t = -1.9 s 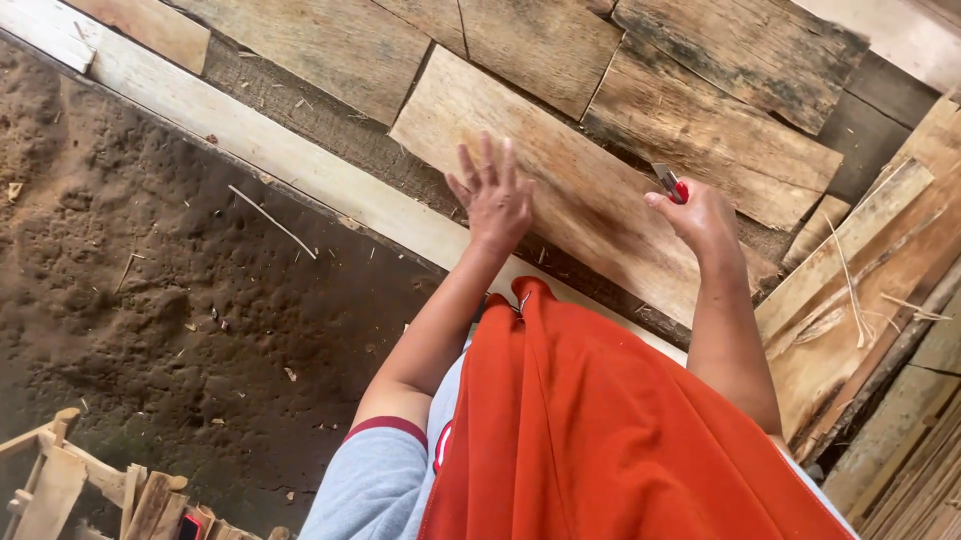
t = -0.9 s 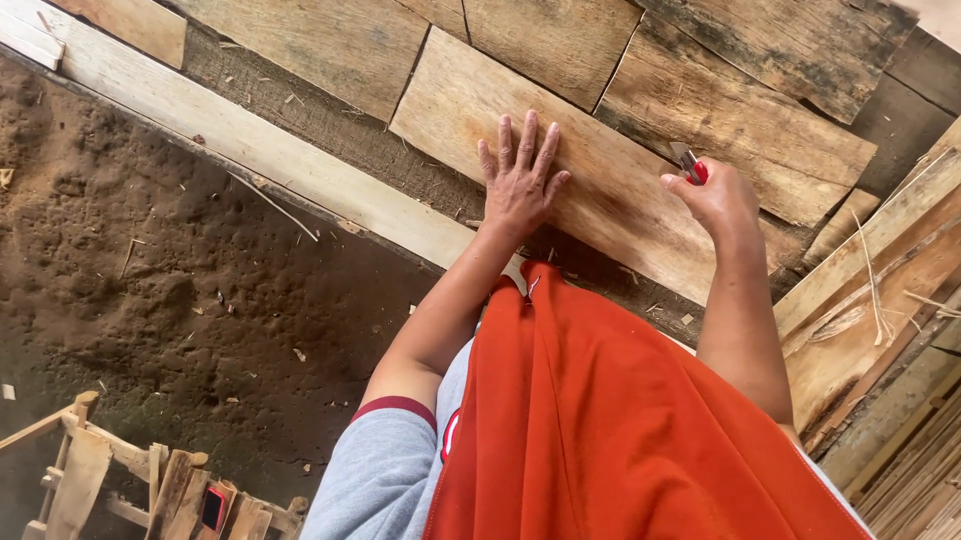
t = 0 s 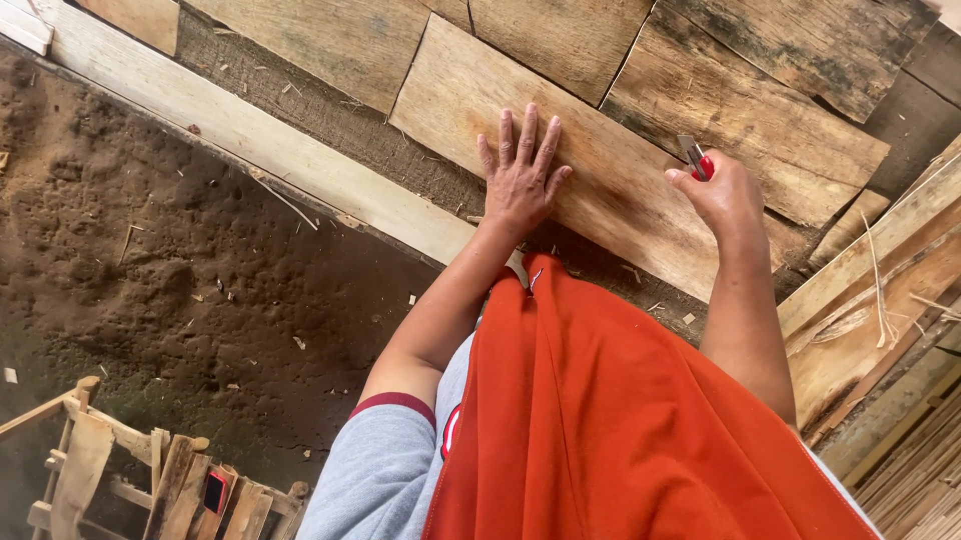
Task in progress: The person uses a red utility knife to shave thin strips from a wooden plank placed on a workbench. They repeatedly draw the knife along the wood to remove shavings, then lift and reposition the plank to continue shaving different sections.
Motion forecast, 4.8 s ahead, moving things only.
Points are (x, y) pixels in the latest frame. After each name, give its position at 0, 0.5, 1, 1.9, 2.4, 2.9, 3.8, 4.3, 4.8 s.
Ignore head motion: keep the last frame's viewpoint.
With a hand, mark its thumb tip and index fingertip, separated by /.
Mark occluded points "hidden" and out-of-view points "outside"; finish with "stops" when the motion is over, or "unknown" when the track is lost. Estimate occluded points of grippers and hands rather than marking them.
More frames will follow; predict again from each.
red utility knife: (700, 164) (704, 161) (652, 210) (658, 281) (678, 299) (678, 295) (648, 217) (651, 218) (716, 276)
right hand: (667, 180)/(690, 185) (670, 178)/(697, 178) (630, 212)/(653, 180) (632, 266)/(635, 269) (677, 271)/(688, 276) (679, 268)/(692, 272) (618, 202)/(631, 162) (619, 206)/(633, 167) (702, 260)/(723, 241)

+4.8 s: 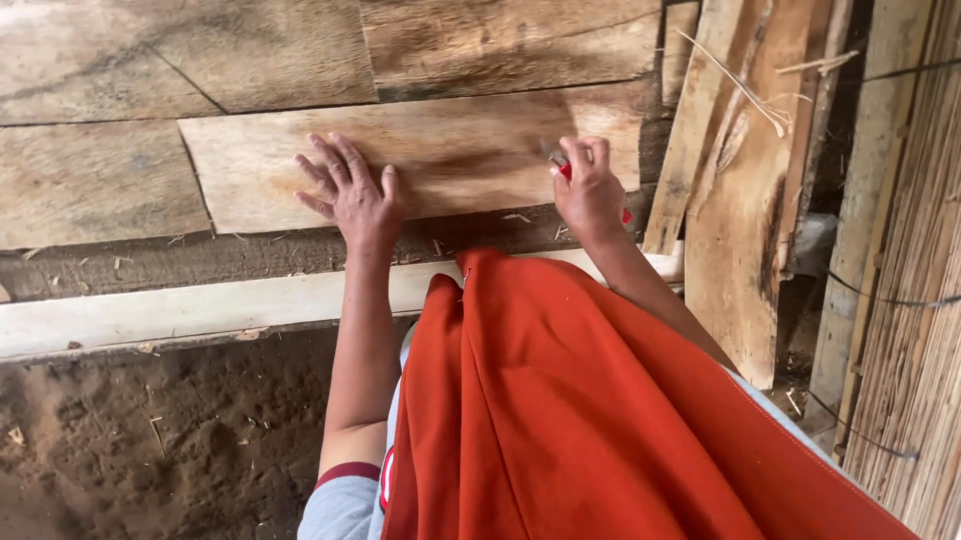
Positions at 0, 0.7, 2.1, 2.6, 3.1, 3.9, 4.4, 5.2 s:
red utility knife: (578, 179) (691, 179) (455, 148) (416, 149) (372, 135) (466, 198) (461, 205) (456, 135)
left hand: (392, 169)/(337, 133) (565, 171)/(569, 119) (377, 153)/(328, 130) (370, 157)/(332, 127) (371, 160)/(333, 127) (369, 157)/(326, 122) (429, 149)/(336, 125) (457, 156)/(384, 117)
right hand: (558, 172)/(562, 145) (659, 186)/(704, 155) (448, 154)/(458, 145) (417, 158)/(420, 144) (368, 150)/(374, 141) (462, 202)/(469, 194) (463, 209)/(469, 204) (463, 153)/(462, 140)

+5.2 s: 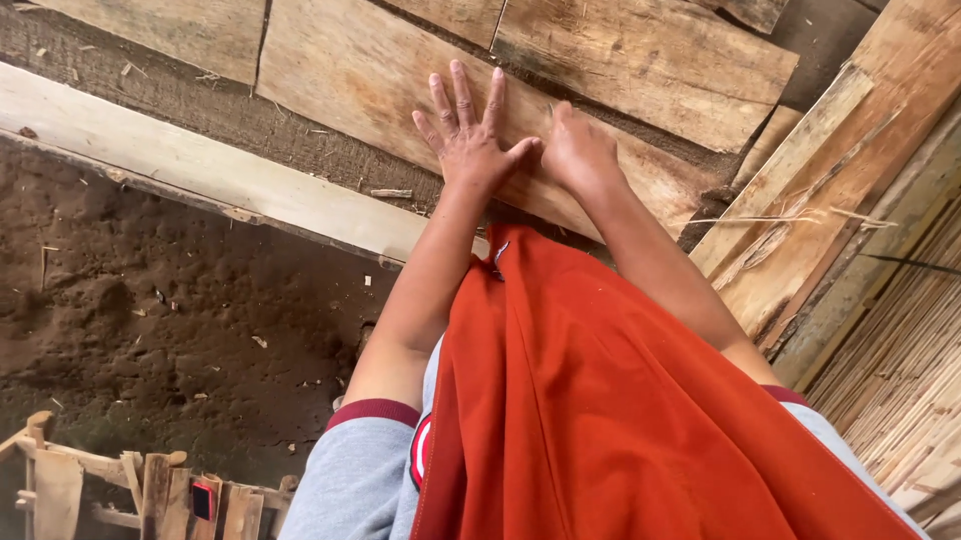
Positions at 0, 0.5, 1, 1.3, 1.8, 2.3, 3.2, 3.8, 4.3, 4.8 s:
red utility knife: (559, 125) (586, 209) (547, 154) (475, 84) (463, 89) (581, 204) (587, 175) (578, 174) (570, 160) (537, 158)
left hand: (543, 143)/(496, 71) (546, 139)/(497, 66) (475, 118)/(439, 62) (468, 130)/(435, 71) (466, 122)/(428, 70) (472, 129)/(446, 66) (550, 158)/(562, 106) (546, 166)/(546, 112) (425, 104)/(388, 56) (434, 119)/(413, 64)
right hand: (557, 145)/(560, 131) (587, 212)/(589, 211) (541, 162)/(552, 155) (464, 92)/(479, 83) (414, 77)/(462, 113) (554, 208)/(577, 188) (581, 181)/(588, 183) (570, 181)/(585, 181) (563, 164)/(574, 170) (522, 168)/(543, 166)

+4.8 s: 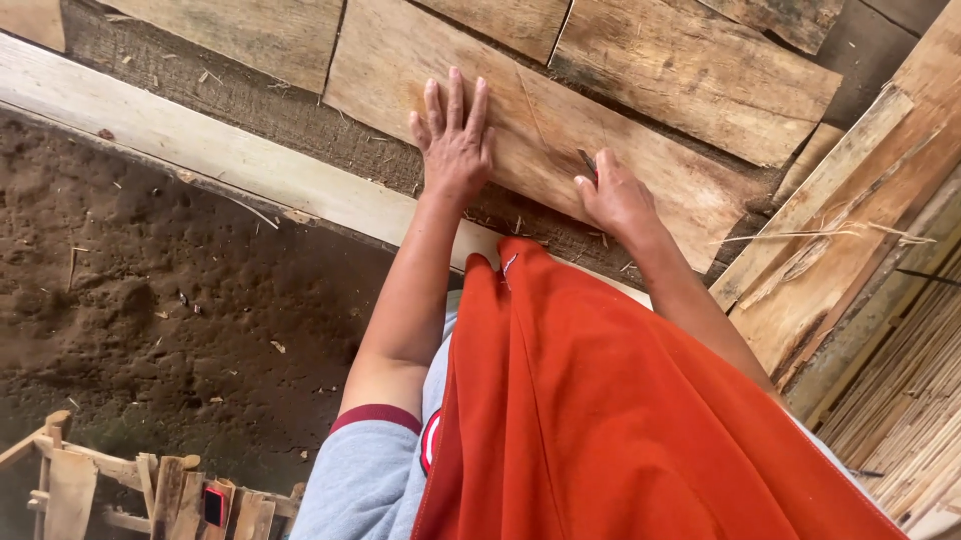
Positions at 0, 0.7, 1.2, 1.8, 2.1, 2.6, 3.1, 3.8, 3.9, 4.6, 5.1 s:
red utility knife: (592, 170) (581, 185) (652, 191) (677, 223) (704, 233) (684, 173) (687, 175) (699, 197) (702, 197) (695, 257) (698, 172)
left hand: (493, 130)/(478, 78) (535, 129)/(540, 68) (598, 181)/(597, 122) (628, 183)/(640, 133) (657, 187)/(662, 138) (648, 206)/(658, 138) (657, 209)/(662, 137) stops
right hand: (578, 179)/(597, 177) (579, 191)/(590, 192) (619, 203)/(661, 151) (665, 193)/(674, 168) (708, 192)/(712, 191) (676, 158)/(677, 160) (690, 175)/(685, 179) (710, 212)/(696, 189) (709, 209)/(696, 199) (694, 257)/(692, 241) (684, 158)/(690, 169)

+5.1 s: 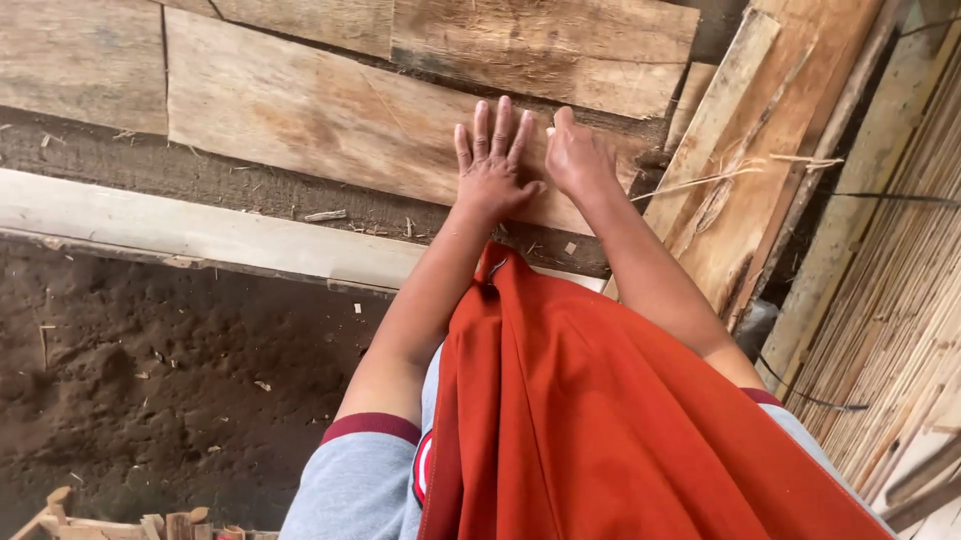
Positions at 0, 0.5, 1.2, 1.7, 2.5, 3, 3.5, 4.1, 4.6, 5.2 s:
red utility knife: (568, 141) (577, 206) (565, 203) (548, 192) (452, 149) (459, 144) (481, 169) (447, 163) (321, 117) (377, 192)
thin light-brown wooden plank: (399, 129) (399, 129) (399, 129) (407, 130) (415, 127) (432, 127) stops
left hand: (543, 187)/(528, 112) (543, 187)/(528, 114) (476, 180)/(454, 127) (436, 173)/(413, 123) (394, 156)/(366, 106) (421, 154)/(405, 104) (382, 141)/(362, 91) (302, 124)/(277, 78) (302, 132)/(279, 82) (303, 125)/(258, 81)
right hand: (549, 129)/(559, 139) (568, 205)/(573, 200) (544, 238)/(563, 191) (538, 237)/(553, 195) (440, 190)/(445, 132) (449, 182)/(452, 123) (468, 199)/(474, 151) (441, 166)/(448, 162) (316, 125)/(329, 108) (349, 172)/(353, 158)

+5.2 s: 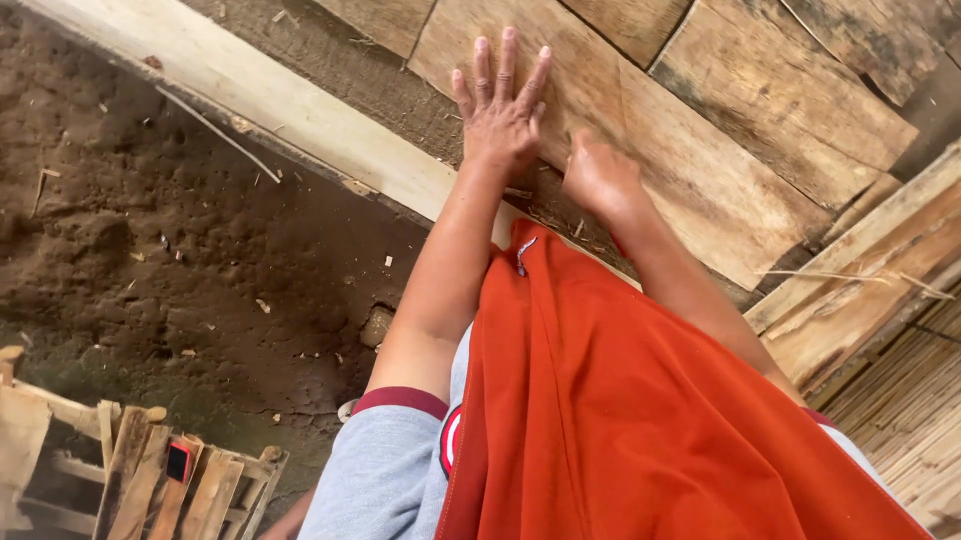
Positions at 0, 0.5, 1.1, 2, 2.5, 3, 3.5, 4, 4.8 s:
red utility knife: (593, 192) (606, 232) (665, 191) (659, 189) (659, 188) (662, 193) (687, 221) (699, 215) (704, 211)
thin light-brown wooden plank: (613, 127) (613, 127) (618, 129) (612, 134) (611, 134) (617, 137) (606, 128) (599, 113) (605, 122)
left hand: (544, 100)/(541, 47) (549, 103)/(550, 46) (609, 111)/(607, 55) (598, 112)/(597, 60) (598, 114)/(598, 61) (603, 110)/(597, 54) (623, 165)/(622, 113) (634, 217)/(633, 134) (635, 215)/(631, 133)
right hand: (581, 165)/(577, 150) (605, 236)/(607, 229) (628, 218)/(663, 166) (625, 214)/(654, 169) (627, 213)/(655, 168) (626, 219)/(663, 171) (658, 245)/(689, 201) (668, 240)/(693, 195) (669, 239)/(695, 194)

